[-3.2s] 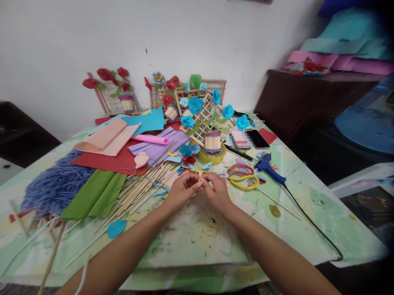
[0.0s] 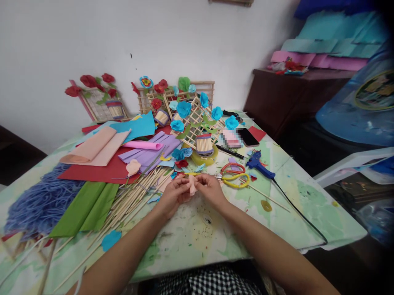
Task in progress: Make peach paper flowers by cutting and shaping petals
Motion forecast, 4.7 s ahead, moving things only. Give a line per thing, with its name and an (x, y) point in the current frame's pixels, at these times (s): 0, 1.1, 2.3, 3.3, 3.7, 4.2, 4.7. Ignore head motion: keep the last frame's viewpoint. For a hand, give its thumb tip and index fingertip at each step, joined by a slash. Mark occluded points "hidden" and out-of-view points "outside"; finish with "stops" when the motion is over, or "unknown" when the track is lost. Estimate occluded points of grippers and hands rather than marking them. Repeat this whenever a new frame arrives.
peach paper petal cutout: (192, 185) (186, 186) (184, 182) stops
scissors with red and yellow handles: (230, 175) (230, 175) (223, 174) (228, 171) (213, 186) (214, 188) (215, 189)
left hand: (192, 184)/(192, 182) (187, 181)/(188, 184) (188, 179)/(187, 182) (186, 176)/(185, 180) (189, 179)/(188, 180) stops
right hand: (194, 183)/(193, 183) (195, 185)/(187, 186) (236, 184)/(228, 174) (228, 177)/(226, 162) (211, 199)/(206, 176) (212, 199)/(207, 179) (214, 200)/(208, 180)

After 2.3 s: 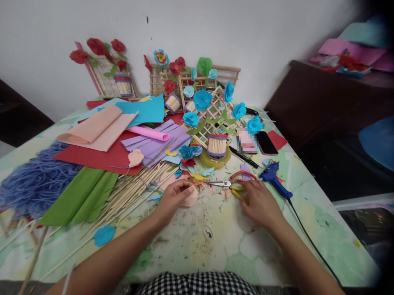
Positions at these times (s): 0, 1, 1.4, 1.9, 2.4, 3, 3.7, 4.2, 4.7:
peach paper petal cutout: (190, 189) (188, 187) (188, 187) (188, 187) (188, 188) (191, 184) (191, 188) (199, 193) (197, 197)
scissors with red and yellow handles: (234, 184) (241, 184) (222, 198) (222, 199) (222, 200) (240, 186) (249, 191) stops
left hand: (195, 188)/(194, 189) (192, 182)/(190, 184) (196, 187)/(194, 186) (196, 188)/(194, 187) (198, 188)/(195, 188) (192, 182)/(192, 180) (193, 186)/(191, 180) (205, 198)/(202, 189) (198, 194)/(196, 194)
right hand: (246, 198)/(239, 184) (239, 191)/(240, 172) (217, 212)/(215, 185) (217, 212)/(215, 186) (219, 212)/(216, 188) (240, 189)/(239, 174) (196, 192)/(192, 191) (203, 192)/(198, 188) (201, 196)/(198, 192)

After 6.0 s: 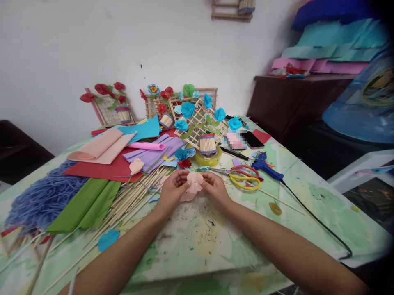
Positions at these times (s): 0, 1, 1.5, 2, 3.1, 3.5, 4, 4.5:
peach paper petal cutout: (195, 182) hidden hidden (180, 178) (183, 176) (185, 178) (187, 178) (185, 174)
peach paper flower on a wire stem: (136, 166) (136, 166) (132, 172) (141, 155) (186, 172) (186, 174) (189, 174) (189, 172)
right hand: (199, 182)/(198, 178) (132, 163)/(144, 161) (133, 168)/(139, 163) (146, 148)/(147, 149) (190, 171)/(192, 162) (193, 173)/(194, 174) (194, 173)/(193, 174) (197, 171)/(196, 172)

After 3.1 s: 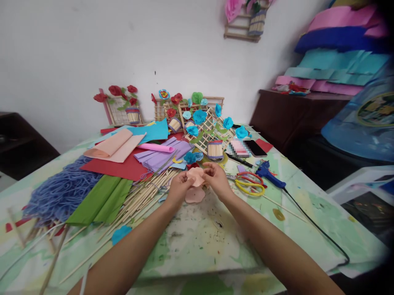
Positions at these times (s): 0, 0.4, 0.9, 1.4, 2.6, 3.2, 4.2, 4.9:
left hand: (197, 179)/(196, 175) (198, 177)/(198, 176) (198, 176)/(198, 178) (193, 173)/(193, 176) (196, 178)/(190, 169) stops
right hand: (202, 174)/(203, 166) (204, 176)/(204, 176) (204, 176)/(203, 177) (207, 175)/(206, 175) (206, 173)/(206, 174) (206, 177)/(205, 176) stops

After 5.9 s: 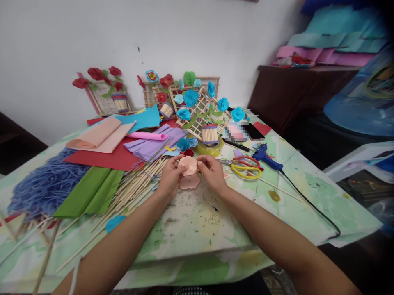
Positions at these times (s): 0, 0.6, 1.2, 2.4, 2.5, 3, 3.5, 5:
right hand: (198, 163)/(196, 161) (198, 168)/(195, 160) (203, 160)/(201, 161) (196, 165)/(197, 167) (196, 165)/(197, 167) (196, 166)/(198, 154) (192, 170)/(191, 153) (197, 168)/(196, 162)

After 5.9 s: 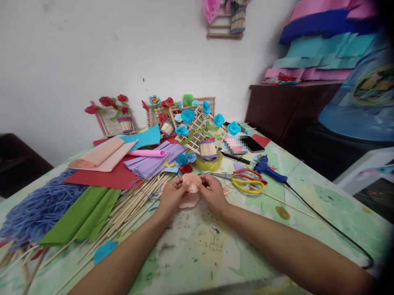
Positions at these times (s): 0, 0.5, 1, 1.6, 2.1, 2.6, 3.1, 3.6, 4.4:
left hand: (193, 182)/(192, 181) (196, 188)/(194, 183) (193, 187)/(194, 186) (194, 189)/(195, 187) (196, 188)/(196, 186) (197, 189)/(196, 188) (196, 188)/(196, 188) (195, 190)/(197, 190) (188, 184)/(191, 182)
right hand: (199, 185)/(196, 183) (199, 186)/(197, 185) (200, 183)/(198, 178) (199, 185)/(196, 179) (198, 185)/(196, 180) (199, 187)/(195, 182) (200, 187)/(196, 183) (198, 189)/(193, 183) (203, 178)/(196, 181)

